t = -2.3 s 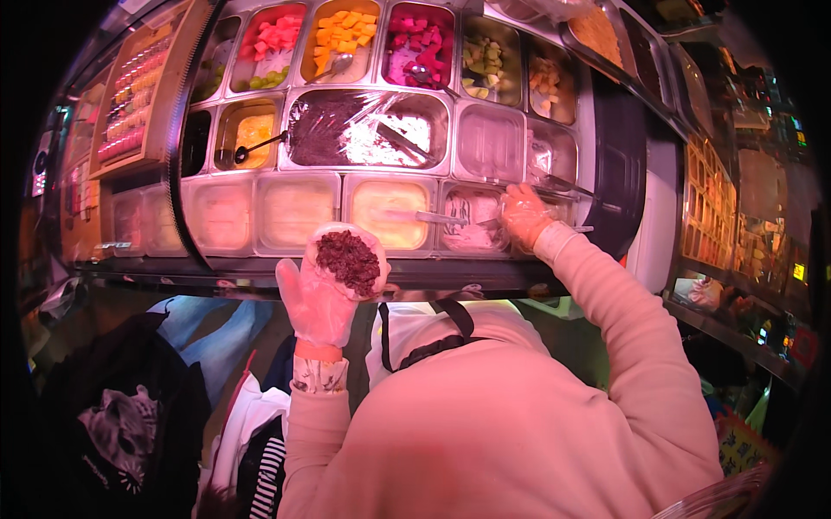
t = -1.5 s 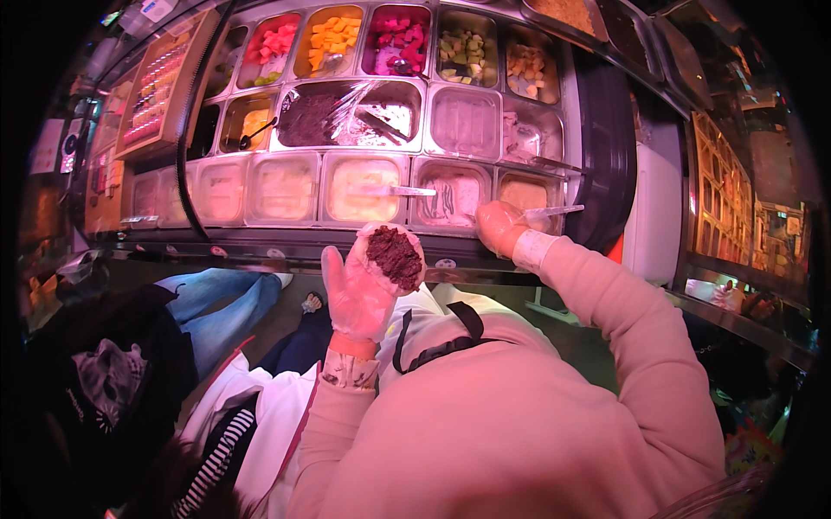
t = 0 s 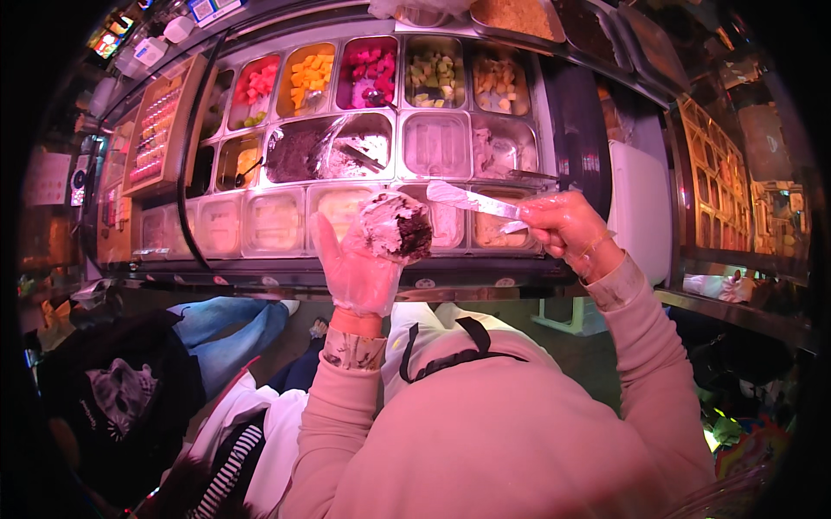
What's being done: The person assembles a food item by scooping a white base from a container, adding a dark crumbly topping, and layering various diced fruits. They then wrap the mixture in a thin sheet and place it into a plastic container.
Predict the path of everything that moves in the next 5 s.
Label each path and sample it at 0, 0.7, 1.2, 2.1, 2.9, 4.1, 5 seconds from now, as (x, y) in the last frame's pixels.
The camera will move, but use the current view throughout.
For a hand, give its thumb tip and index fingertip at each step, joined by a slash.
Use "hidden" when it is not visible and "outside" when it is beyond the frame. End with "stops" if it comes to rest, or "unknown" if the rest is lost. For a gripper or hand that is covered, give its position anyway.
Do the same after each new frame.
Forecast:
white mochi wrapper with filling: (395, 227) (419, 223) (336, 253) (250, 258) (260, 264) (301, 212) (288, 235)
pink cream spatula: (475, 202) (510, 236) (454, 216) hidden (462, 201) stops
yellow cream spatula: (378, 216) (378, 216) (378, 216) (378, 216) (353, 217) (310, 230) (328, 235)
clear plastic lid: (340, 211) (340, 211) (340, 211) (331, 213) (264, 219) stops
left hand: (313, 220)/(383, 192) (363, 201)/(409, 191) (262, 263)/(313, 225) (196, 271)/(233, 240) (205, 276)/(244, 243) (239, 232)/(284, 192) (224, 250)/(273, 209)
right hand: (519, 216)/(509, 218) (536, 256)/(537, 263) (466, 223)/(469, 229) (360, 178)/(363, 180) (387, 222)/(396, 223) (359, 271)/(345, 240) (387, 242)/(387, 247)

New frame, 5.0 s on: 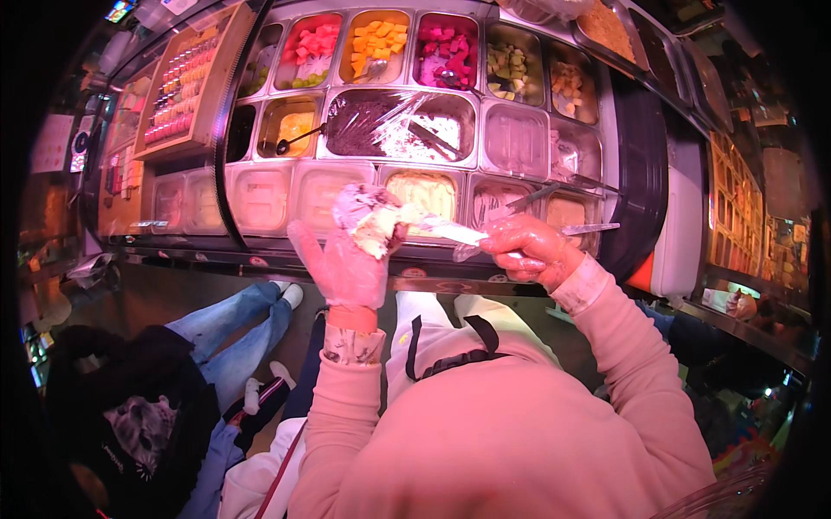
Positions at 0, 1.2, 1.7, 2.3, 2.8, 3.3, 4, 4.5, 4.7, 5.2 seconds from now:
white mochi wrapper with filling: (370, 218) (406, 196) (402, 204) (303, 232) (325, 233) (376, 217) (484, 121) (482, 126) (473, 128) (469, 126)
yellow cream spatula: (440, 227) (439, 194) (432, 196) (442, 220) (475, 221) stops
clear plastic lid: (327, 197) (327, 197) (327, 197) (327, 197) (330, 190) (427, 187) (431, 156) stops
left hand: (285, 230)/(351, 186) (314, 198)/(391, 165) (325, 202)/(386, 175) (238, 253)/(282, 203) (248, 242)/(308, 203) (292, 207)/(357, 184) (417, 107)/(465, 98) (455, 110)/(465, 103) (467, 117)/(457, 106) (438, 106)/(453, 103)
right hand: (487, 239)/(484, 243) (472, 246)/(460, 209) (481, 242)/(460, 211) (466, 234)/(466, 232) (368, 178)/(377, 171) (463, 184)/(469, 189) (550, 95)/(550, 91) (489, 85)/(491, 83) (495, 75)/(492, 75) (499, 74)/(495, 77)

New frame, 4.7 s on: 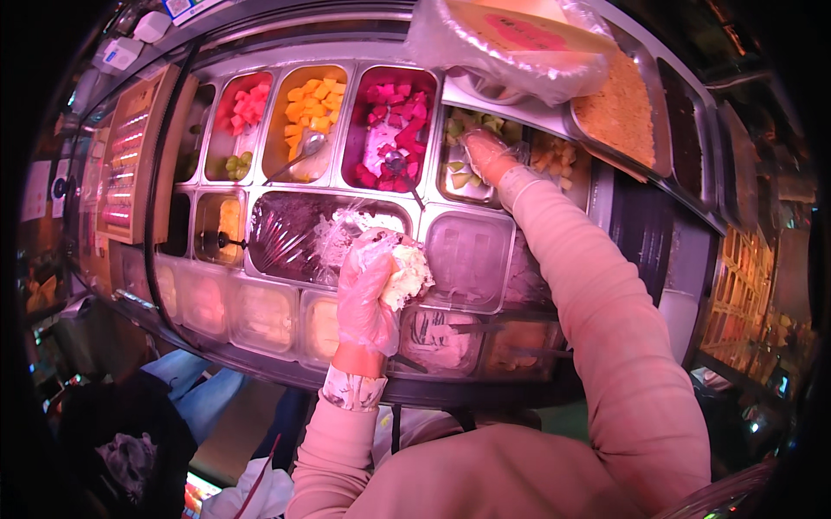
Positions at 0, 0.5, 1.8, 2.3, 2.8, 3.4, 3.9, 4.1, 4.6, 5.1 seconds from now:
white mochi wrapper with filling: (393, 269) (389, 264) (330, 293) (332, 282) (339, 281) (320, 223) (316, 221) (291, 227) (276, 231) (285, 193)
dark metal spoon: (401, 173) (401, 173) (404, 130) (411, 141) (408, 156) (379, 155) (326, 206) (390, 143) (393, 165) (298, 177)
pale melon piece: (393, 260) (384, 254) (333, 287) (330, 277) (322, 248) (313, 216) hidden hidden hidden hidden
green kiwi piece: hidden hidden (306, 275) (316, 270) (323, 267) (301, 236) (284, 212) (264, 223) (253, 228) (252, 231)
magenta dragon fruit cube: hidden hidden hidden hidden hidden hidden hidden (299, 215) (289, 224) (279, 183)
left hand: (384, 257)/(379, 232) (348, 244)/(373, 228) (309, 273)/(328, 252) (305, 263)/(328, 241) (313, 259)/(341, 238) (284, 213)/(300, 188) (287, 209)/(290, 184) (280, 224)/(279, 198) (264, 231)/(268, 204) (251, 179)/(269, 164)
right hand: (463, 139)/(460, 137) (467, 138)/(464, 139) (422, 131)/(420, 126) (420, 152)/(422, 149) (408, 155)/(411, 152) (396, 164)/(394, 171) (377, 254)/(352, 211) (413, 179)/(403, 151) (412, 160)/(414, 163) (346, 226)/(314, 186)

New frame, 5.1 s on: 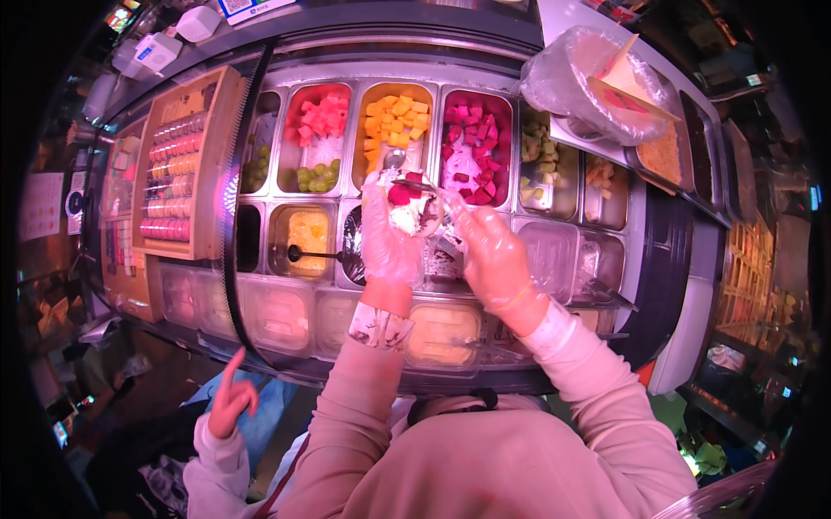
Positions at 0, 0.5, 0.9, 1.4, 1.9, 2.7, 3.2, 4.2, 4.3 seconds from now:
white mochi wrapper with filling: (406, 204) (376, 243) (369, 256) (363, 241) (355, 173) (339, 140) (325, 171) (350, 145) (346, 143)
dark metal spoon: (421, 189) hidden hidden hidden hidden hidden (478, 183) hidden hidden
shiny metal spoon: (392, 160) (392, 160) (394, 158) (391, 152) (394, 124) (402, 152) (398, 147) (408, 102) (411, 110)
green kiwi piece: (356, 240) (354, 242) (349, 258) (340, 242) (329, 167) hidden hidden hidden hidden
magenta dragon fruit cube: (400, 195) (389, 232) (386, 249) (377, 232) (363, 158) (346, 123) (333, 157) (355, 128) (351, 126)
left hand: (371, 188)/(386, 175) (371, 240)/(361, 216) (371, 262)/(357, 229) (358, 247)/(346, 218) (333, 166)/(338, 149) (309, 127)/(327, 115) (297, 167)/(311, 152) (323, 140)/(340, 125) (317, 141)/(336, 124)
right hand: (474, 236)/(453, 200) (441, 155)/(444, 150) (387, 177)/(392, 175) (400, 149)/(395, 144) (416, 152)/(408, 155) (434, 170)/(428, 171) (400, 157)/(397, 155) (421, 163)/(416, 144) (423, 162)/(420, 152)

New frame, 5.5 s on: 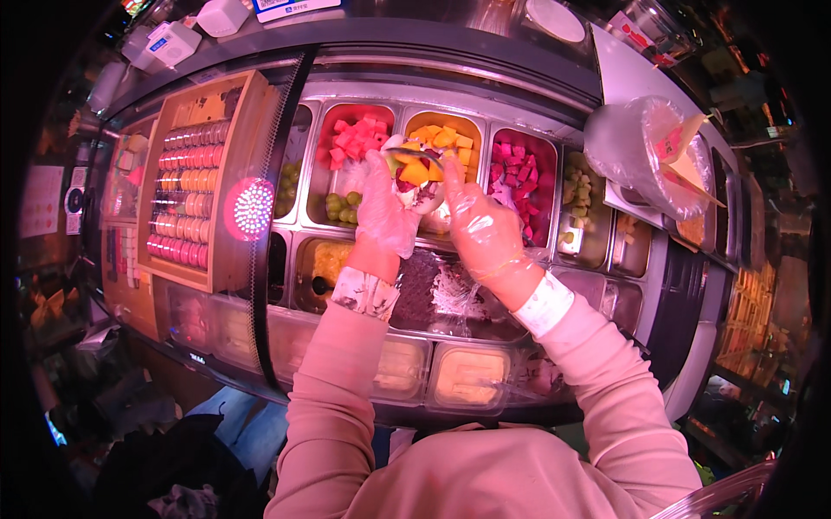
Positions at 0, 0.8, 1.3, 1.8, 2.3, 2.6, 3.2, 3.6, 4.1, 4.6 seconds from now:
white mochi wrapper with filling: (413, 176) (356, 234) (339, 232) (343, 239) (350, 246) (354, 247) (386, 218) (419, 193) (386, 213) (364, 291)
shiny metal spoon: (415, 154) (414, 200) (414, 200) (414, 200) (440, 204) (446, 193) (440, 159) (431, 169) (448, 164) (428, 182)
magenta dragon fruit cube: hidden (368, 218) (349, 216) (354, 222) (363, 230) (367, 232) (398, 201) (400, 199) (403, 196) (386, 278)
left hand: (365, 152)/(398, 139) (326, 210)/(350, 197) (303, 216)/(327, 199) (310, 221)/(332, 204) (309, 233)/(337, 215) (317, 230)/(343, 212) (344, 203)/(377, 188) (381, 175)/(394, 157) (358, 207)/(371, 180) (292, 278)/(358, 252)
right hand: (460, 208)/(448, 159) (380, 142)/(379, 138) (359, 151)/(362, 134) (382, 127)/(383, 126) (449, 183)/(450, 184) (447, 201)/(446, 211) (447, 188)/(444, 198) (463, 223)/(462, 188) (469, 172)/(469, 162) (356, 197)/(350, 193)

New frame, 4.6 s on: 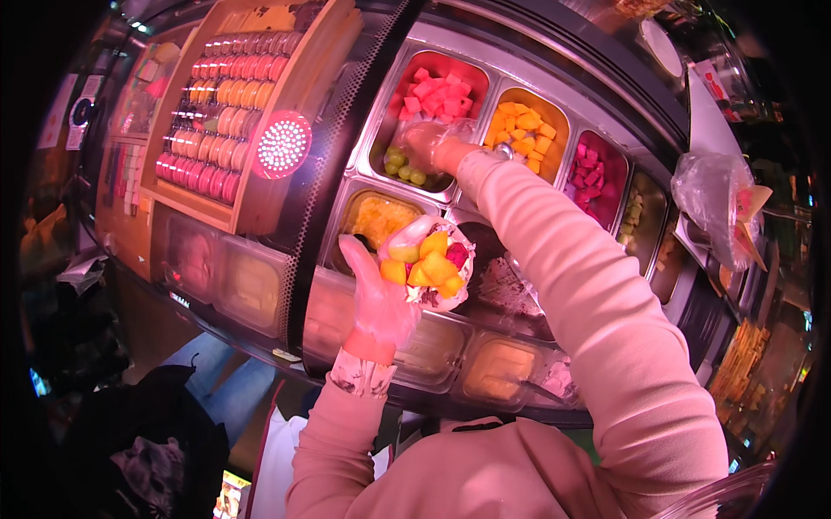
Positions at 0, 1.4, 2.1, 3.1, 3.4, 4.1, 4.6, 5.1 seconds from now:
white mochi wrapper with filling: (428, 263) (461, 319) (525, 374) (597, 404) (612, 407) (642, 416) (623, 425) (584, 418)
magenta dragon fruit cube: (457, 254) (485, 313) (545, 375) (609, 401) (618, 383) hidden hidden hidden
green grape: hidden (480, 290) (553, 358) (620, 387) (628, 369) hidden hidden hidden
left hand: (345, 233)/(427, 218) (386, 287)/(458, 256) (491, 364)/(542, 334) (592, 398)/(616, 367) (600, 380)/(614, 353) (630, 446)/(652, 387) (602, 419)/(623, 358) (581, 438)/(608, 383)
right hand: (412, 156)/(404, 151) (509, 299)/(502, 280) (559, 347)/(554, 336) (679, 349)/(672, 327) (684, 379)/(679, 363) (580, 449)/(601, 447) (589, 496)/(596, 501) (606, 379)/(602, 377)

